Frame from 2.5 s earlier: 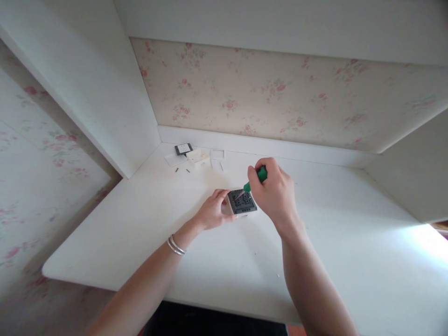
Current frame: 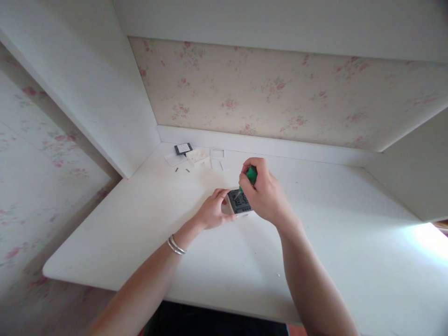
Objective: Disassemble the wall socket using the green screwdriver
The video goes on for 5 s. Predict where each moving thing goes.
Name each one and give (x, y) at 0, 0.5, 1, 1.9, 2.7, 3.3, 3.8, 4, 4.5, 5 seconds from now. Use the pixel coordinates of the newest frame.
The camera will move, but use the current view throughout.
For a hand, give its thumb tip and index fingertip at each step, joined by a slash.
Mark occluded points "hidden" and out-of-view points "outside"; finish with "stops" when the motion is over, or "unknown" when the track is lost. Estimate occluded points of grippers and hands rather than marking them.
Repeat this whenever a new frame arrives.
right hand: (246, 177)/(244, 168) (243, 171)/(248, 167) (244, 176)/(247, 165) (246, 175)/(249, 160) (246, 169)/(245, 160) (253, 172)/(253, 167) (248, 169)/(256, 167) (248, 169)/(251, 165) (248, 174)/(249, 169) (241, 169)/(246, 164)

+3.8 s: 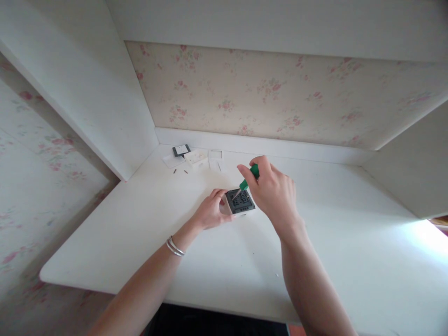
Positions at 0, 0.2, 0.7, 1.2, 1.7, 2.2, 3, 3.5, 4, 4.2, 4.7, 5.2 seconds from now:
green screwdriver: (246, 183) (242, 184) (241, 185) (238, 179) (230, 180) (224, 186) (235, 182) (232, 184) (236, 179) (233, 186) (228, 182) (229, 181)
right hand: (244, 169)/(252, 167) (244, 169)/(247, 165) (244, 174)/(245, 170) (237, 170)/(242, 165) (225, 167)/(233, 165) (226, 182)/(223, 181) (222, 172)/(238, 166) (229, 184)/(232, 175) (237, 177)/(236, 175) (226, 183)/(229, 173) (227, 182)/(221, 174) (221, 174)/(229, 172)

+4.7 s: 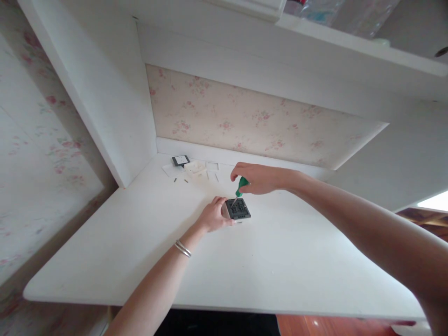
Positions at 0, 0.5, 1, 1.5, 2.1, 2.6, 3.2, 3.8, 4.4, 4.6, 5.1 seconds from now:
right hand: (240, 189)/(233, 182) (235, 182)/(239, 182) (239, 187)/(235, 183) (237, 183)/(238, 183) (235, 184)/(237, 180) (238, 186)/(232, 181) (238, 185)/(231, 182) (237, 182)/(234, 182) (236, 180)/(234, 183) (238, 185)/(233, 183) (239, 186)/(230, 185)

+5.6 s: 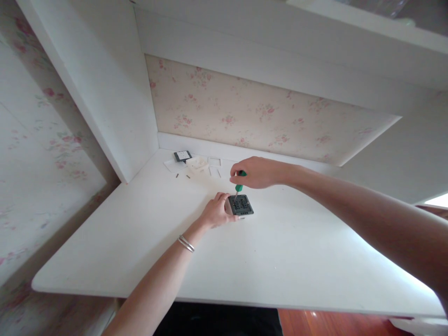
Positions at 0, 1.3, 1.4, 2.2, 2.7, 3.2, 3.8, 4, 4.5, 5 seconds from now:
green screwdriver: (239, 186) (241, 186) (241, 186) (241, 186) (265, 174) (265, 205) (264, 207) (274, 203) (264, 196) (260, 195)
right hand: (239, 180)/(235, 181) (237, 180)/(235, 182) (236, 177)/(234, 182) (244, 184)/(228, 178) (276, 173)/(272, 168) (269, 218)/(262, 213) (268, 216)/(266, 209) (283, 208)/(284, 205) (271, 188)/(278, 182) (264, 188)/(270, 181)

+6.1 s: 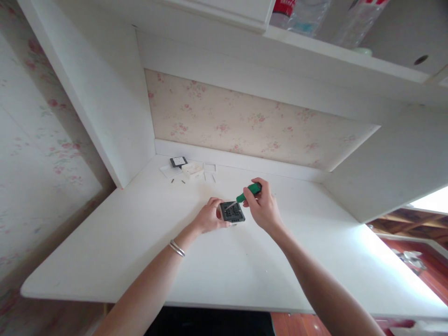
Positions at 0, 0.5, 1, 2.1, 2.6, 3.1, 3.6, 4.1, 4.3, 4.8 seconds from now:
green screwdriver: (244, 196) (244, 195) (243, 196) (235, 195) stops
right hand: (246, 190)/(251, 182) (247, 188)/(252, 181) (246, 189)/(250, 183) (232, 184)/(234, 184) (231, 188)/(225, 184) (229, 184)/(229, 185) (231, 187)/(225, 183) (230, 186)/(229, 185) (233, 188)/(225, 183) (232, 186)/(229, 183)

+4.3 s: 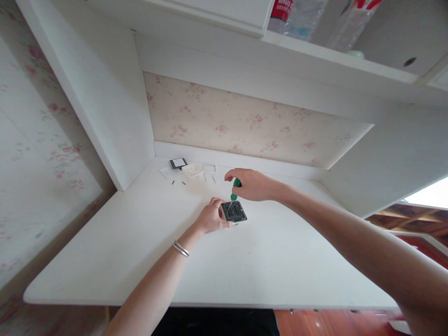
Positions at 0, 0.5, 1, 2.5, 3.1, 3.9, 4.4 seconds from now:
green screwdriver: (234, 194) (234, 193) (236, 195) (255, 178) (255, 210) (254, 218) (254, 218)
left hand: (233, 225)/(228, 204) (233, 225)/(228, 204) (233, 226)/(228, 204) (235, 224)/(227, 202) (232, 216)/(222, 196) (237, 220)/(227, 198) (237, 219)/(226, 196)
right hand: (234, 187)/(226, 183) (234, 185)/(230, 182) (236, 187)/(230, 185) (272, 180)/(264, 175) (260, 220)/(260, 214) (248, 203)/(243, 200) (250, 206)/(245, 202)

